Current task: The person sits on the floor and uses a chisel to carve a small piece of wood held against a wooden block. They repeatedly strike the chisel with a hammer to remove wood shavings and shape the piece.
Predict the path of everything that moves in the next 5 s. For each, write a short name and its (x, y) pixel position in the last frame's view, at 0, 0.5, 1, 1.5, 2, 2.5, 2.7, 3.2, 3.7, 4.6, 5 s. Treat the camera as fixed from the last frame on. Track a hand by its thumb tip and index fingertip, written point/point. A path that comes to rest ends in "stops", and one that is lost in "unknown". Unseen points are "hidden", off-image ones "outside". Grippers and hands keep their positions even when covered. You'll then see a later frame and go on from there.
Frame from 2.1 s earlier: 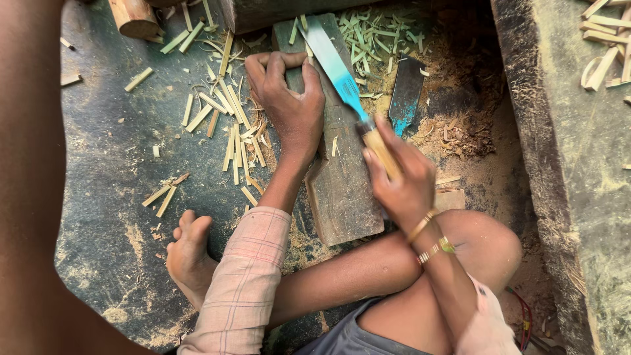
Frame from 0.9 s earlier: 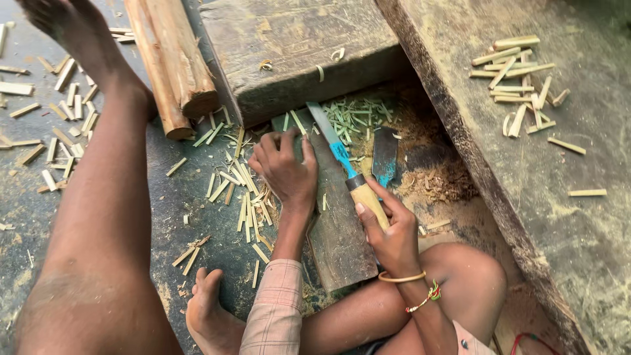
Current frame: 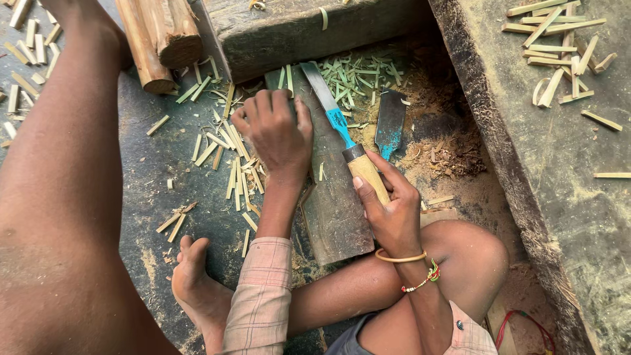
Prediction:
right hand: (357, 180)/(367, 151) (356, 178)/(368, 150) (352, 178)/(364, 149) (352, 175)/(364, 145) (363, 176)/(375, 146) (365, 187)/(371, 156) (362, 187)/(369, 157) (354, 164)/(363, 139) (362, 172)/(373, 144) (361, 183)/(367, 155) (351, 182)/(359, 155)

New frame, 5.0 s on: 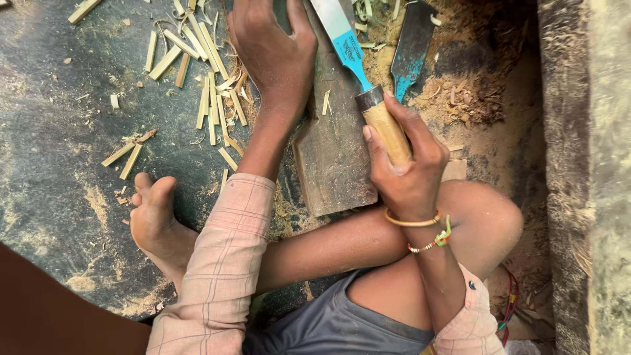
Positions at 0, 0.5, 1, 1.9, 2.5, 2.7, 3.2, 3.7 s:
blue chisel with wooden handle: (366, 87) (362, 67) (399, 79) (369, 78) (387, 47) (393, 63) (380, 73) (367, 80)
left hand: outside (291, 0)/outside outside outside outside (286, 1)/outside outside outside/(283, 8)
right hand: (370, 129)/(388, 95) (368, 112)/(390, 73) (399, 128)/(426, 90) (373, 127)/(397, 87) (384, 107)/(405, 69) (391, 113)/(411, 83) (382, 124)/(396, 94) (372, 129)/(390, 95)

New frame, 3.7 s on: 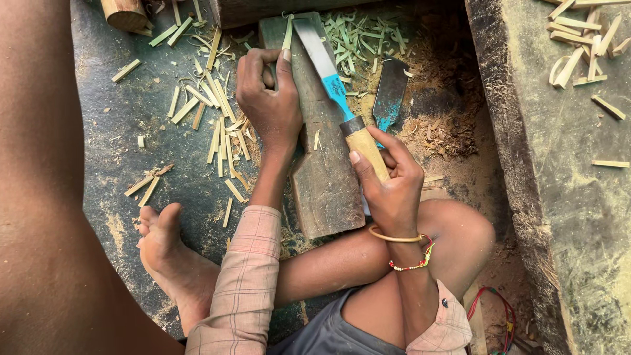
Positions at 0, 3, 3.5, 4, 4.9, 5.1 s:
blue chisel with wooden handle: (348, 115) (344, 112) (345, 130) (344, 129) (366, 101) (376, 108)
left hand: (283, 57)/(281, 63) (279, 67)/(267, 60) unknown
right hand: (353, 154)/(368, 127) (352, 149)/(367, 125) (355, 167)/(369, 143) (351, 167)/(368, 141) (366, 146)/(382, 120) (376, 151)/(390, 125)

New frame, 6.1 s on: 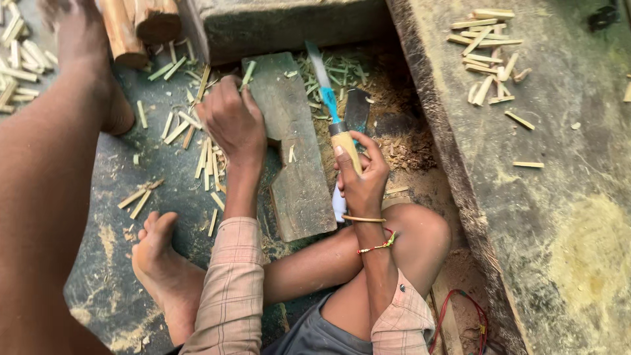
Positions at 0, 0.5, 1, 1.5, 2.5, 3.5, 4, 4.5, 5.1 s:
blue chisel with wooden handle: (335, 119) (325, 115) (331, 116) (324, 114) (345, 120) outside (363, 224) (356, 148) (346, 155)
small pale wood strip: (247, 74) (268, 68) (270, 49) (276, 53) stops
left hand: (248, 86)/(243, 84) (270, 85)/(264, 83) (265, 82)/(263, 71) (269, 70)/(266, 66) (251, 95)/(256, 79) (161, 199)/(161, 181) (227, 184)/(237, 167) (271, 137)/(269, 120) (252, 110)/(247, 99)
right hand: (339, 151)/(348, 135) (326, 145)/(337, 129) (331, 148)/(344, 130) (324, 147)/(339, 127) (346, 151)/(360, 130) outside (335, 294)/(373, 237) (336, 203)/(353, 169) (328, 205)/(359, 164)

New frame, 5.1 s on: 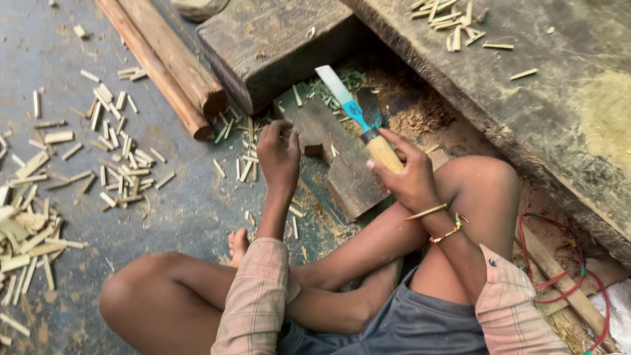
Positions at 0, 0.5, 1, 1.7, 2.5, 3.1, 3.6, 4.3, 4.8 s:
blue chisel with wooden handle: (366, 128) (347, 141) (337, 146) (339, 135) (346, 143) (348, 141) (345, 143) (343, 135) (351, 145)
small pale wood strip: (297, 96) (297, 96) (291, 100) (295, 110) (292, 102) (294, 99) (289, 101) (294, 109) (290, 100)
left hand: (296, 133)/(290, 127) (295, 119)/(290, 117) (294, 120)/(290, 118) (294, 121)/(290, 119) (295, 120)/(290, 118) (297, 119)/(293, 117) (292, 121)/(288, 116) (293, 122)/(289, 117) (292, 117)/(286, 113)
right hand: (369, 167)/(378, 131) (355, 167)/(358, 137) (348, 169)/(346, 141) (348, 157)/(346, 129) (356, 163)/(354, 136) (356, 161)/(353, 131) (354, 161)/(351, 133) (351, 155)/(350, 126) (360, 164)/(357, 135)

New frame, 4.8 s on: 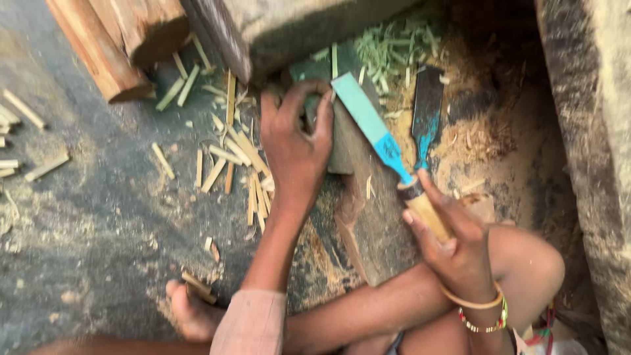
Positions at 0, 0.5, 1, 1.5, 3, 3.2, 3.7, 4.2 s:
blue chisel with wooden handle: (406, 178) (395, 154) (405, 154) (430, 160) (399, 188) (395, 183) (392, 177) (398, 176)
small pale wood strip: (334, 61) (333, 78) (334, 67) (348, 83) (330, 87) (327, 75) (326, 80) (325, 82)
left hand: (327, 96)/(319, 84) (324, 104)/(319, 89) (323, 96)/(316, 82) (349, 112)/(329, 98) (326, 111)/(314, 111) (322, 104)/(314, 101) (326, 102)/(314, 92) (320, 100)/(318, 102)
right hand: (410, 214)/(423, 169) (397, 194)/(414, 148) (412, 187)/(438, 148) (423, 198)/(446, 163) (404, 221)/(415, 184) (398, 215)/(411, 177) (395, 210)/(409, 171) (401, 208)/(417, 170)

